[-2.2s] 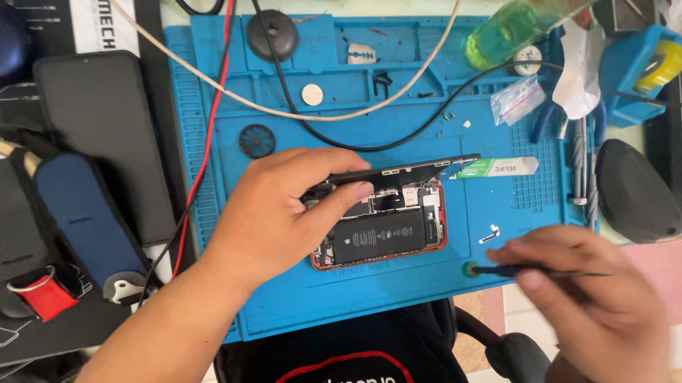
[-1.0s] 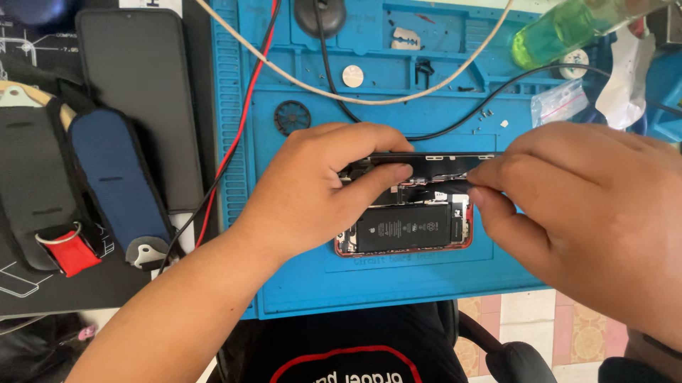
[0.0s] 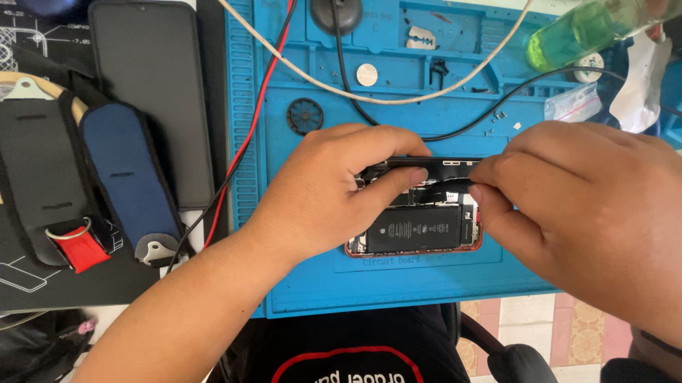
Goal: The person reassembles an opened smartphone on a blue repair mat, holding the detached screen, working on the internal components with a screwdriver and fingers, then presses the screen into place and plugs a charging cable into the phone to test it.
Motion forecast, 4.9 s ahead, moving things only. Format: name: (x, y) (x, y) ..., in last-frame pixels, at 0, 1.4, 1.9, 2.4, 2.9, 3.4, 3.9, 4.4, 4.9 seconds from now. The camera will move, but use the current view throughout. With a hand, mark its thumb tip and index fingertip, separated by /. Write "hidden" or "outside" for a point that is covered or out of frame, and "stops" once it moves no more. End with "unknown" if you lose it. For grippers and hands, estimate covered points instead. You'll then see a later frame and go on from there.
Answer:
black phone screen panel: (439, 168) (433, 168) (443, 169) (408, 175) (393, 171) (398, 173) (431, 171) (445, 168) (449, 169)
precision screwdriver with green cap: hidden hidden (519, 206) (612, 277) (554, 276) (552, 278) (583, 275) (430, 257) (443, 241)
left hand: (421, 179)/(423, 158) (416, 179)/(418, 153) (416, 179)/(416, 154) (375, 185)/(374, 159) (357, 184)/(358, 155) (365, 185)/(363, 158) (398, 182)/(394, 159) (418, 179)/(416, 153) (422, 179)/(423, 155)
right hand: (481, 194)/(491, 181) (468, 206)/(458, 170) (541, 233)/(545, 208) (606, 286)/(623, 267) (544, 296)/(547, 242) (549, 306)/(540, 223) (561, 295)/(578, 252) (423, 247)/(411, 203) (429, 219)/(430, 201)

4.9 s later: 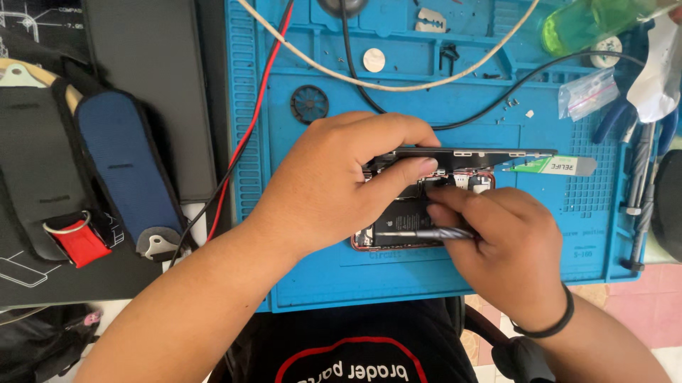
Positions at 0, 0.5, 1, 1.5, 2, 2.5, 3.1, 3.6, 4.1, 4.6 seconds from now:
black phone screen panel: (458, 160) (462, 161) (460, 159) (460, 157) (459, 154) (436, 160) (422, 160) (409, 162) (404, 160) (426, 158)
precision screwdriver with green cap: (450, 233) (441, 214) (439, 210) (439, 208) (440, 210) (650, 218) (634, 187) (647, 204) outside hidden
small dark metal connector bracket: hidden hidden hidden hidden hidden (611, 221) (585, 202) stops
left hand: (430, 170)/(431, 145) (434, 169)/(432, 150) (434, 168)/(433, 149) (434, 165)/(434, 146) (432, 164)/(431, 142) (408, 170)/(405, 147) (390, 173)/(388, 145) (377, 173)/(373, 148) (375, 175)/(372, 147) (392, 171)/(389, 144)
right hand: (435, 211)/(437, 193) (435, 205)/(431, 182) (437, 206)/(435, 190) (440, 208)/(434, 180) (445, 220)/(443, 200) (602, 233)/(617, 229) (634, 218)/(626, 202) (635, 226)/(657, 223) outside (620, 233)/(634, 214)

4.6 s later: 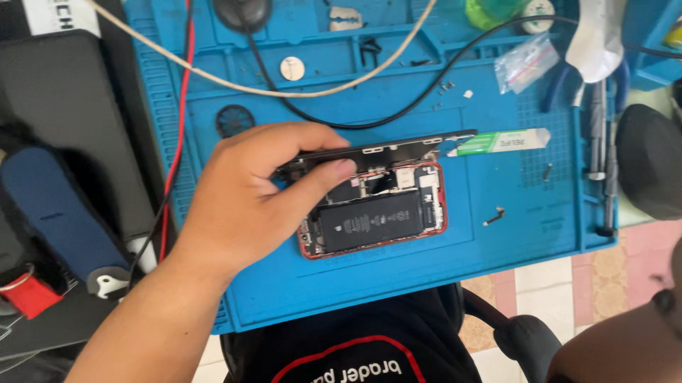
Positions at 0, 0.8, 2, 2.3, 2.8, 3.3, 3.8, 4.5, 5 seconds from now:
black phone screen panel: (378, 153) (403, 153) (417, 153) (415, 147) (417, 142) (408, 137) (417, 135) (427, 132) (426, 130)
left hand: (345, 171)/(339, 145) (379, 167)/(375, 141) (390, 166)/(389, 143) (391, 159)/(391, 135) (396, 154)/(395, 131) (389, 151)/(387, 129) (391, 147)/(388, 118) (399, 143)/(398, 120) (402, 144)/(401, 120)
right hand: (602, 195)/(613, 174) (436, 199)/(431, 180) (401, 217)/(394, 183) (420, 199)/(405, 177) (433, 197)/(416, 176) (453, 180)/(427, 170) (485, 198)/(435, 179) (466, 180)/(422, 172) (469, 180)/(426, 171)

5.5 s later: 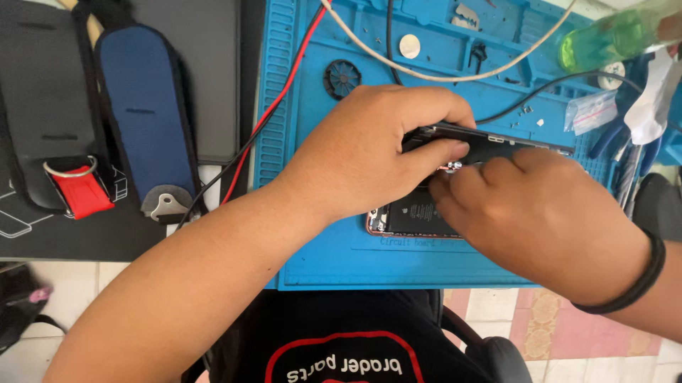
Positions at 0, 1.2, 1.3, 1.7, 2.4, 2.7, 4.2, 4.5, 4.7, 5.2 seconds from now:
black phone screen panel: (488, 146) (496, 143) (496, 145) (490, 145) (486, 145) (479, 148) (469, 149) (467, 151) (467, 153) (469, 168)
left hand: (462, 153)/(468, 129) (470, 148)/(475, 127) (470, 149)/(474, 128) (462, 149)/(469, 126) (461, 152)/(466, 126) (452, 154)/(453, 130) (436, 158)/(434, 134) (433, 162)/(433, 136) (433, 164)/(433, 139) (436, 182)/(439, 166)
right hand: (476, 199)/(464, 190) (494, 208)/(453, 187) (497, 209)/(449, 186) (482, 205)/(459, 194) (492, 228)/(497, 201) (489, 225)/(497, 202) (413, 232)/(423, 209) (411, 235)/(423, 213) (427, 233)/(439, 212) (436, 221)/(445, 200)

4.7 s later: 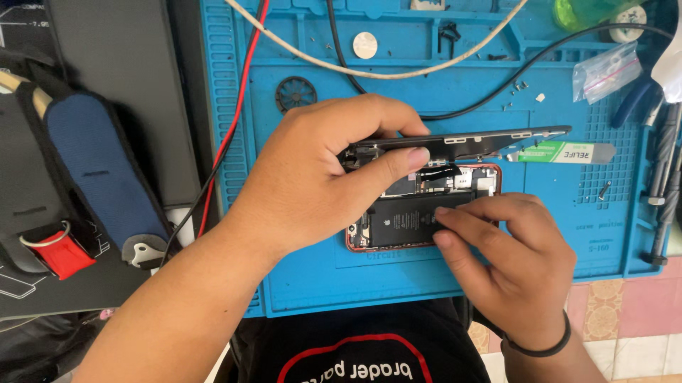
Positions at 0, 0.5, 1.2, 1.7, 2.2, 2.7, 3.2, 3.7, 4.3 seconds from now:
black phone screen panel: (456, 145) (460, 161) (431, 161) (420, 159) (446, 167) (461, 172) (471, 166) stops
left hand: (420, 162)/(417, 135) (425, 181)/(428, 163) (395, 173)/(394, 148) (383, 175)/(379, 147) (410, 182)/(408, 159) (425, 189)/(426, 168) (442, 178)/(441, 158) stops
right hand: (435, 230)/(444, 208) (442, 217)/(447, 194) (411, 217)/(412, 191) (405, 219)/(402, 194) (414, 219)/(411, 191) (420, 216)/(419, 191) (429, 219)/(430, 194) (428, 219)/(429, 192) (430, 215)/(434, 188)

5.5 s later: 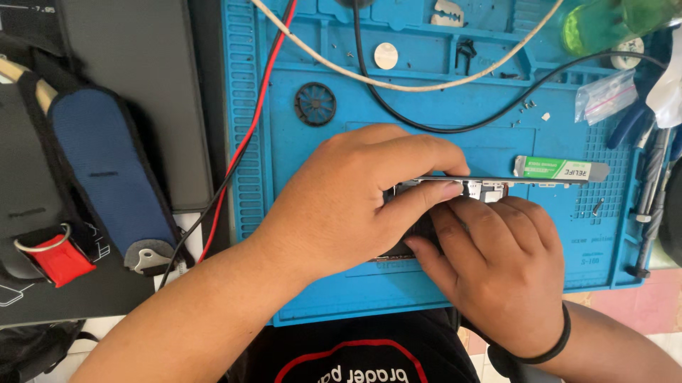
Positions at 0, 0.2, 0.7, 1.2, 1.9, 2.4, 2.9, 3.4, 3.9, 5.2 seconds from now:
black phone screen panel: (485, 181) (484, 180) (485, 179) (484, 179) (485, 179) (484, 177) (484, 175) (483, 173) (475, 170) (468, 175)
left hand: (454, 191)/(458, 170) (454, 190)/(458, 169) (455, 189)/(458, 165) (456, 189)/(458, 167) (453, 188)/(458, 167) (452, 188)/(455, 167) (457, 187)/(456, 163) (453, 185)/(453, 160) (445, 183)/(445, 159) (432, 192)/(431, 171)
right hand: (415, 237)/(435, 204) (411, 244)/(439, 207) (418, 239)/(444, 195) (415, 234)/(440, 194) (378, 259)/(436, 199) (392, 266)/(434, 205) (418, 245)/(436, 195) (408, 247)/(434, 188) (424, 245)/(458, 203) (434, 245)/(453, 205)

